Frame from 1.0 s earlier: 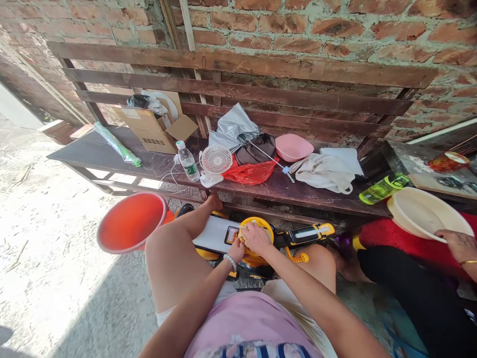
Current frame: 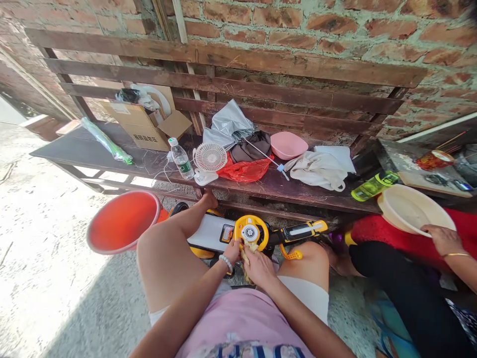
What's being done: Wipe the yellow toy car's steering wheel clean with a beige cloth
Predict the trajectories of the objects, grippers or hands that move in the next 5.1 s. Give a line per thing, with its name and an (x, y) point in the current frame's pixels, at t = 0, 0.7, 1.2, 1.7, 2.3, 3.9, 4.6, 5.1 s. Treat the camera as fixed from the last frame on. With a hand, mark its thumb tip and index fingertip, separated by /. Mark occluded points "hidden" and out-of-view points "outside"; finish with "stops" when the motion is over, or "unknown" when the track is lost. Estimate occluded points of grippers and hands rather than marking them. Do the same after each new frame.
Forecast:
beige cloth: (248, 254) (235, 225) (252, 218) (260, 244) (262, 225) (250, 237) (256, 245) (250, 229)
right hand: (247, 261)/(244, 248) (237, 235)/(232, 230) (245, 220)/(246, 216) (262, 252)/(256, 245) (260, 230)/(261, 219) (252, 244)/(246, 237) (256, 251)/(255, 249) (247, 237)/(246, 228)

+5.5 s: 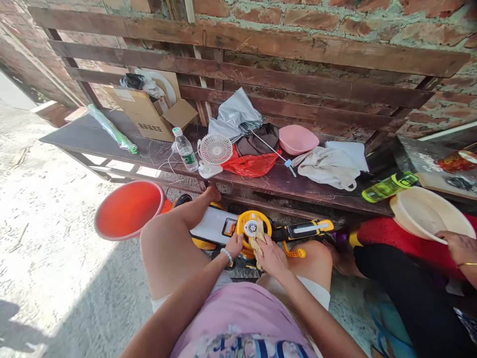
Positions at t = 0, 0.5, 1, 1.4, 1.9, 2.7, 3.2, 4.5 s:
beige cloth: (257, 246) (253, 229) (259, 243) (249, 225) (258, 242) (261, 229) (258, 243) (268, 226)
right hand: (259, 250)/(256, 240) (255, 230)/(257, 222) (253, 252)/(253, 248) (245, 235)/(244, 227) (262, 248)/(255, 243) (258, 231)/(261, 229) (255, 238)/(256, 236) (268, 221)/(271, 218)

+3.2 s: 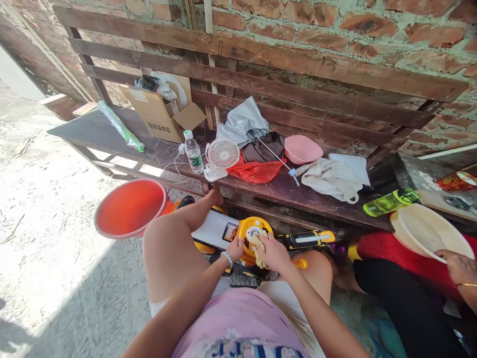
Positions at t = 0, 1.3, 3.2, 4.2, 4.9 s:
beige cloth: (259, 250) (270, 233) (254, 216) (248, 224) (263, 251)
right hand: (257, 245)/(258, 242) (270, 228)/(273, 225) (249, 217)/(253, 217) (245, 226)/(249, 219) (265, 262)/(259, 251)

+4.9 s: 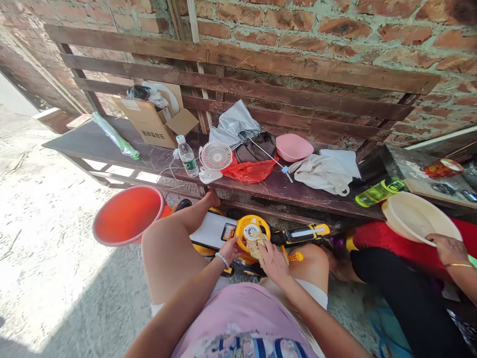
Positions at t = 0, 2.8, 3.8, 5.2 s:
beige cloth: (261, 249) (257, 251) (251, 246) (243, 237)
right hand: (264, 259)/(257, 248) (251, 237)/(253, 236) (254, 254)/(246, 243) (246, 244)/(241, 230)

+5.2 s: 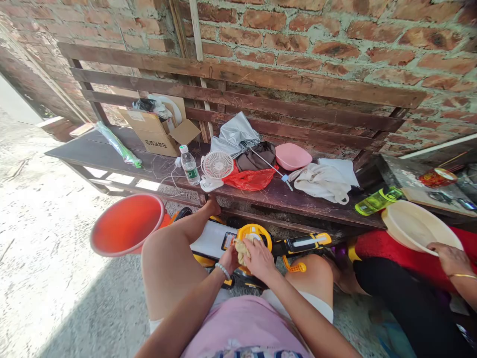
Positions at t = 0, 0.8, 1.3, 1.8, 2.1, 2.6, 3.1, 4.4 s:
beige cloth: (245, 247) (260, 260) (239, 234) (265, 249) (285, 246) (298, 236) (294, 237) (306, 253)
right hand: (248, 254)/(243, 239) (267, 270)/(259, 257) (240, 236)/(238, 230) (266, 249)/(269, 237) (290, 248)/(288, 234) (301, 235)/(302, 232) (295, 236)/(295, 235) (305, 246)/(303, 245)

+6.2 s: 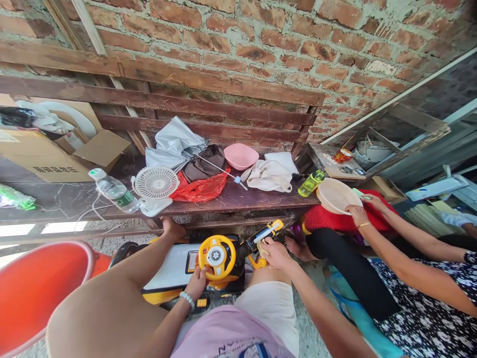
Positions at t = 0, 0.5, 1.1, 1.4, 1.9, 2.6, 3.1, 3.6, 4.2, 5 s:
beige cloth: (264, 250) (256, 240) (261, 234) (252, 234) (255, 270) (256, 268) (257, 267) (267, 251) (270, 251) (250, 236)
right hand: (265, 254)/(259, 251) (253, 232)/(253, 232) (260, 232)/(260, 229) (252, 239)/(250, 229) (241, 267)/(236, 260) (239, 265)/(233, 258) (247, 262)/(241, 250) (270, 244)/(267, 242) (268, 242)/(269, 238) (252, 235)/(248, 233)

